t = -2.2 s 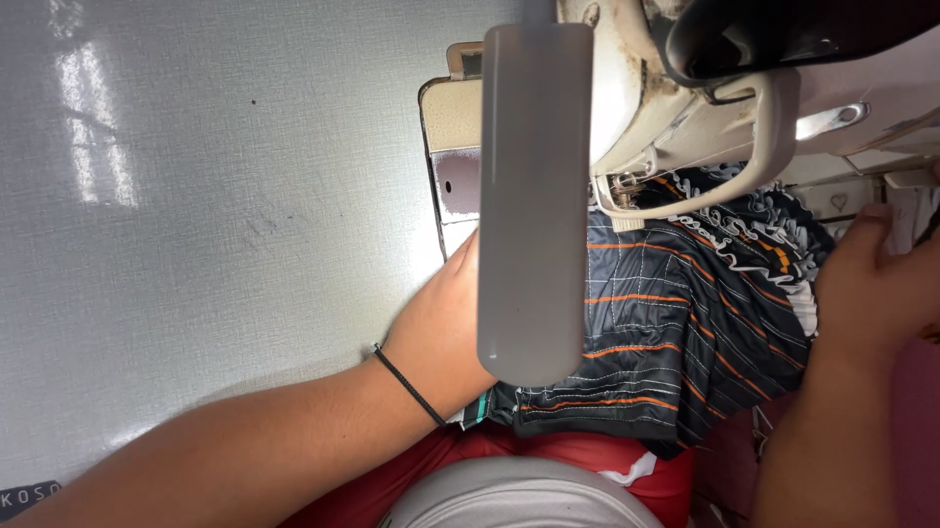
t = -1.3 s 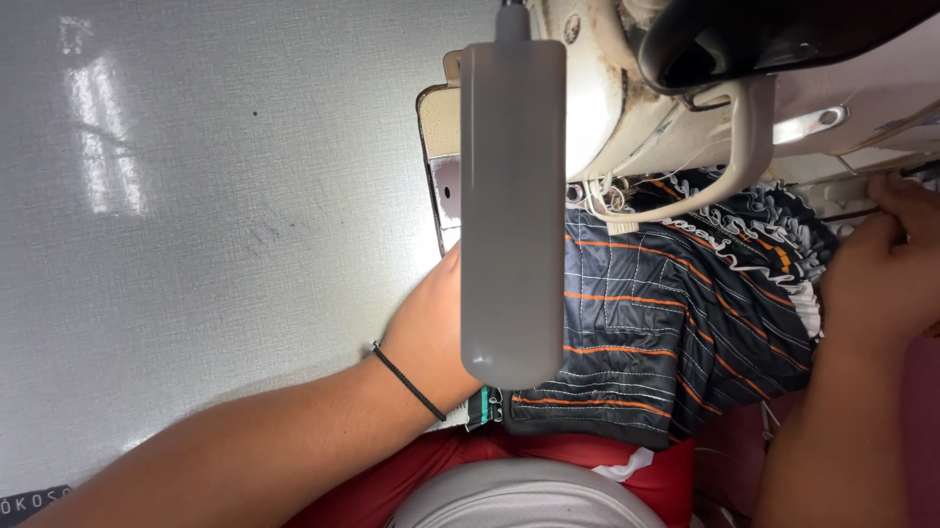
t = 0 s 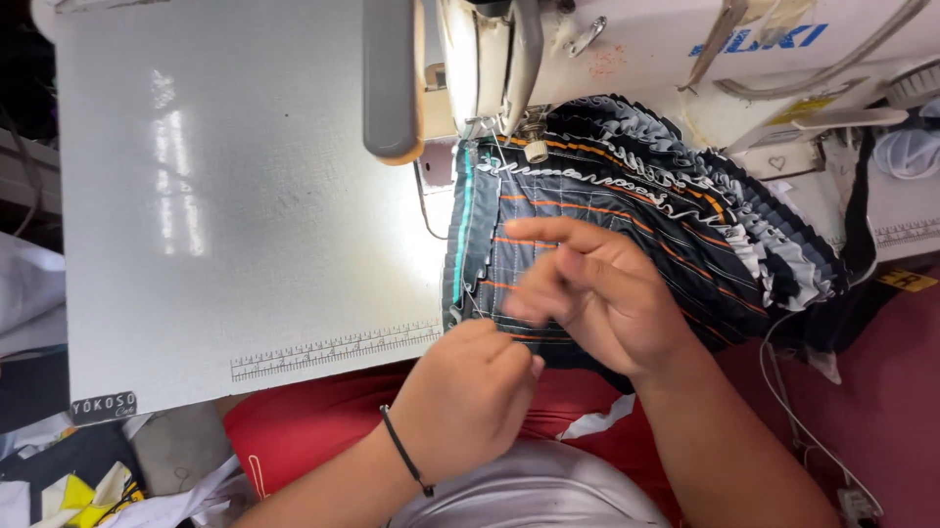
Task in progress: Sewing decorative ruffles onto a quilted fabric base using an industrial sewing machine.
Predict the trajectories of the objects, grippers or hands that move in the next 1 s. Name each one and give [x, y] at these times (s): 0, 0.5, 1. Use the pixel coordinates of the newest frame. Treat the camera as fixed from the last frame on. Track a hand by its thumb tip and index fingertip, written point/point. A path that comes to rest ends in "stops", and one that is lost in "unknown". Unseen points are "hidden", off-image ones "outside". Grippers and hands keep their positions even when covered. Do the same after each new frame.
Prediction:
dark quilted fabric with orange stripes: [639, 227] [658, 249] [666, 226]
gray ruffle strip with teal stripe: [470, 242] [488, 226] [492, 222]
left hand: [538, 362]/[510, 386] [587, 329]/[583, 315] [585, 332]/[574, 327]
right hand: [552, 262]/[516, 248] [725, 293]/[712, 281] [664, 318]/[641, 275]

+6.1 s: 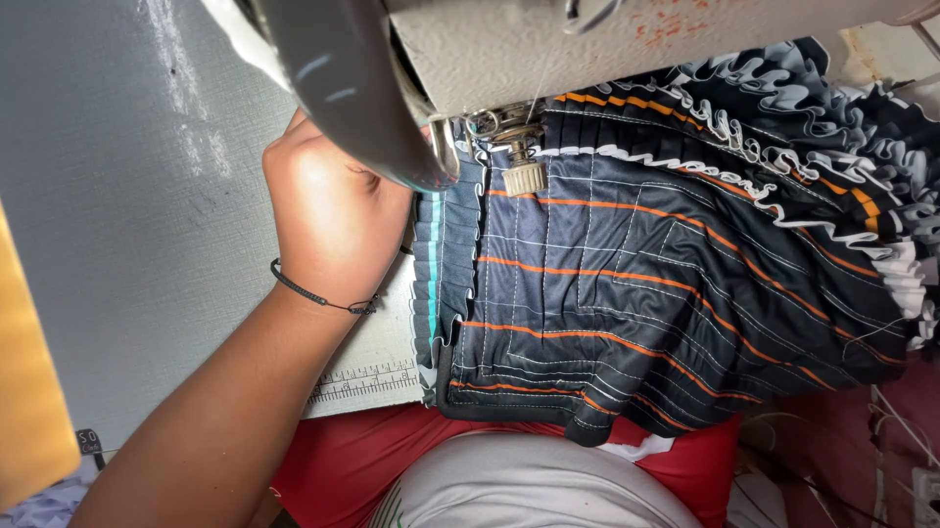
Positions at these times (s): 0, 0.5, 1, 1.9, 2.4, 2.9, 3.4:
dark quilted fabric with orange stripes: [668, 257] [667, 252] [669, 259] [621, 290] [601, 279] [587, 315] [587, 325]
gray ruffle strip with teal stripe: [444, 271] [445, 270] [444, 263] [452, 276] [426, 290] [429, 360] [435, 362]
left hand: [416, 120]/[359, 193] [391, 135]/[359, 191] [449, 121]/[430, 129] [449, 138]/[423, 120] [407, 136]/[382, 129] [442, 224]/[453, 258] [442, 211]/[459, 161]

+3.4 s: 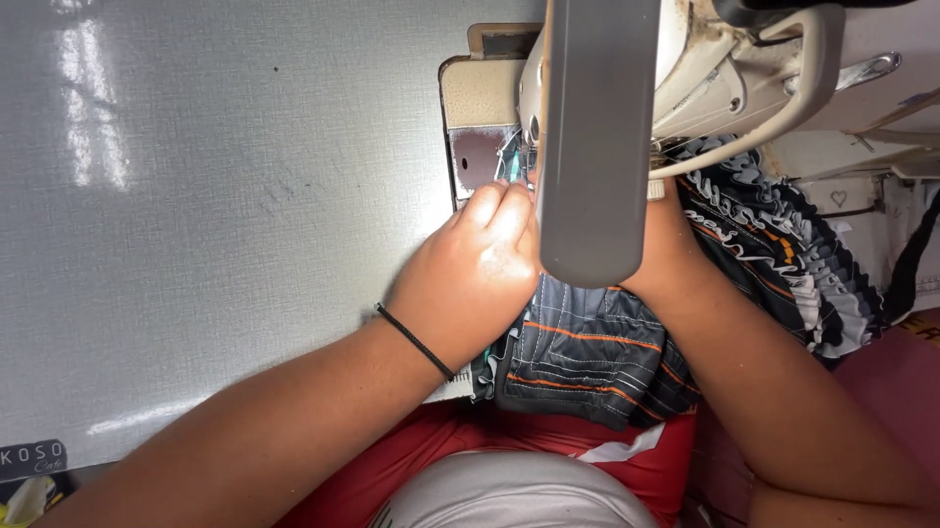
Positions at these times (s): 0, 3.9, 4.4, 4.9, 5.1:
dark quilted fabric with orange stripes: [632, 315] [665, 268] [654, 315] [537, 349] [516, 329]
gray ruffle strip with teal stripe: [492, 352] [509, 212] [473, 260] [510, 278] [486, 295]
left hand: [510, 222]/[535, 182] [517, 287]/[488, 284] [429, 286]/[459, 252] [482, 299]/[501, 294] [450, 298]/[472, 300]
right hand: [580, 162]/[572, 154] [720, 249]/[719, 211] [521, 375]/[537, 352] [553, 265]/[534, 247] [555, 247]/[547, 187]

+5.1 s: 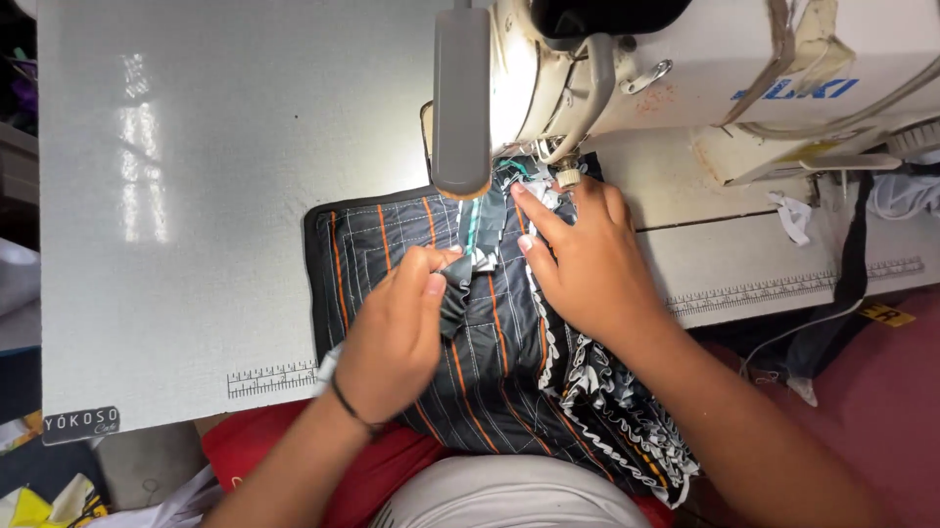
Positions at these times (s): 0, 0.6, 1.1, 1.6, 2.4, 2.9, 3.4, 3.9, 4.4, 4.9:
dark quilted fabric with orange stripes: [499, 315] [465, 257] [510, 313] [509, 307] [512, 300] [493, 316] [471, 314] [474, 311] [472, 299] [475, 312]
gray ruffle strip with teal stripe: [463, 271] [526, 255] [509, 268] [491, 303] [511, 273] [510, 283] [436, 342] [429, 342] [432, 319] [452, 311]
left hand: [432, 272]/[452, 278] [495, 300]/[525, 260] [507, 249]/[495, 230] [474, 244]/[475, 248] [504, 247]/[513, 227] [493, 251]/[503, 243] [481, 266]/[509, 245] [473, 258]/[490, 259] [473, 250]/[507, 225] [482, 248]/[508, 234]
right hand: [528, 243]/[517, 194] [535, 259]/[524, 189] [549, 222]/[529, 218] [535, 210]/[525, 191] [546, 198]/[535, 192] [527, 220]/[515, 199] [537, 223]/[515, 189] [538, 222]/[531, 216] [586, 196]/[580, 186] [818, 223]/[795, 182]

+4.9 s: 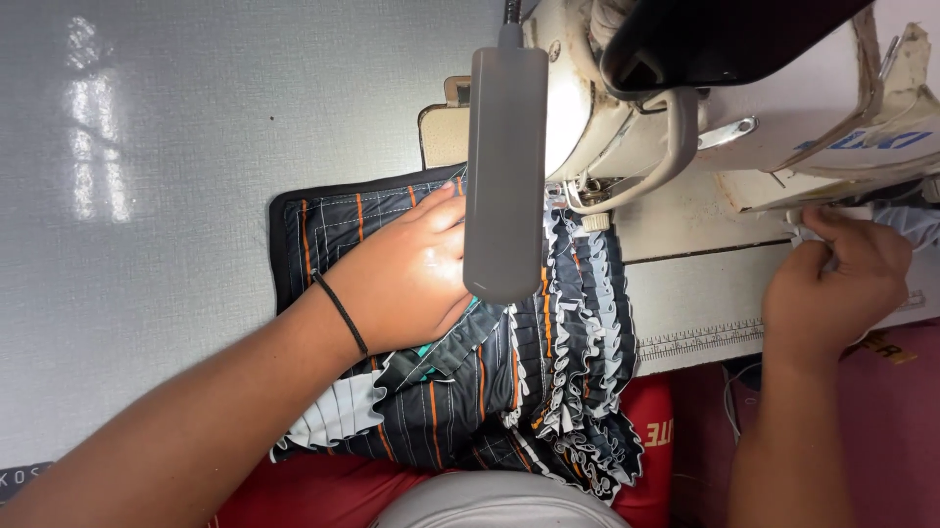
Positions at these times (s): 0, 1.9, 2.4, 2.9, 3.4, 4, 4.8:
dark quilted fabric with orange stripes: [477, 359] [482, 316] [465, 325] [465, 325] [465, 325] [464, 346] [472, 335]
gray ruffle strip with teal stripe: [448, 345] [490, 262] [449, 327] [532, 324] [550, 328] [507, 371] [437, 326]
left hand: [482, 275]/[511, 260] [495, 236]/[508, 211] [411, 402]/[388, 396] outside/[441, 501] outside [469, 346]/[483, 279] [445, 330]/[474, 263]

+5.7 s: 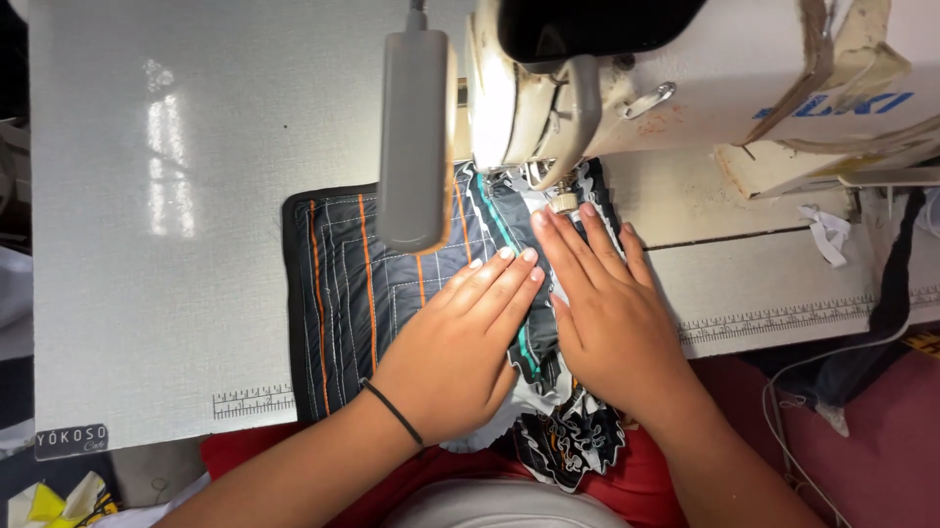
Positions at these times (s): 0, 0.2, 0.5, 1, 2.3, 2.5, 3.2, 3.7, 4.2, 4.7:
dark quilted fabric with orange stripes: [448, 286] [434, 271] [425, 271] [444, 269] [443, 262] [424, 246] [437, 273] stops
gray ruffle strip with teal stripe: [529, 315] [497, 321] [510, 318] [503, 353] [499, 313] [497, 308] [493, 306] [467, 317] [519, 336] [527, 341]
left hand: [503, 363]/[536, 278] [464, 366]/[512, 289] [472, 373]/[508, 299] [471, 378]/[499, 307] [489, 309]/[485, 244] [478, 320]/[493, 258] [481, 404]/[484, 401] [447, 376]/[454, 394] [530, 414]/[566, 445] [543, 412]/[561, 463]
right hand: [559, 297]/[538, 225] [523, 314]/[512, 242] [538, 321]/[517, 245] [538, 327]/[530, 249] [526, 249]/[521, 199] [526, 291]/[525, 225] [579, 338]/[563, 310] [453, 404]/[464, 338] [555, 334]/[542, 263] [556, 355]/[516, 283]

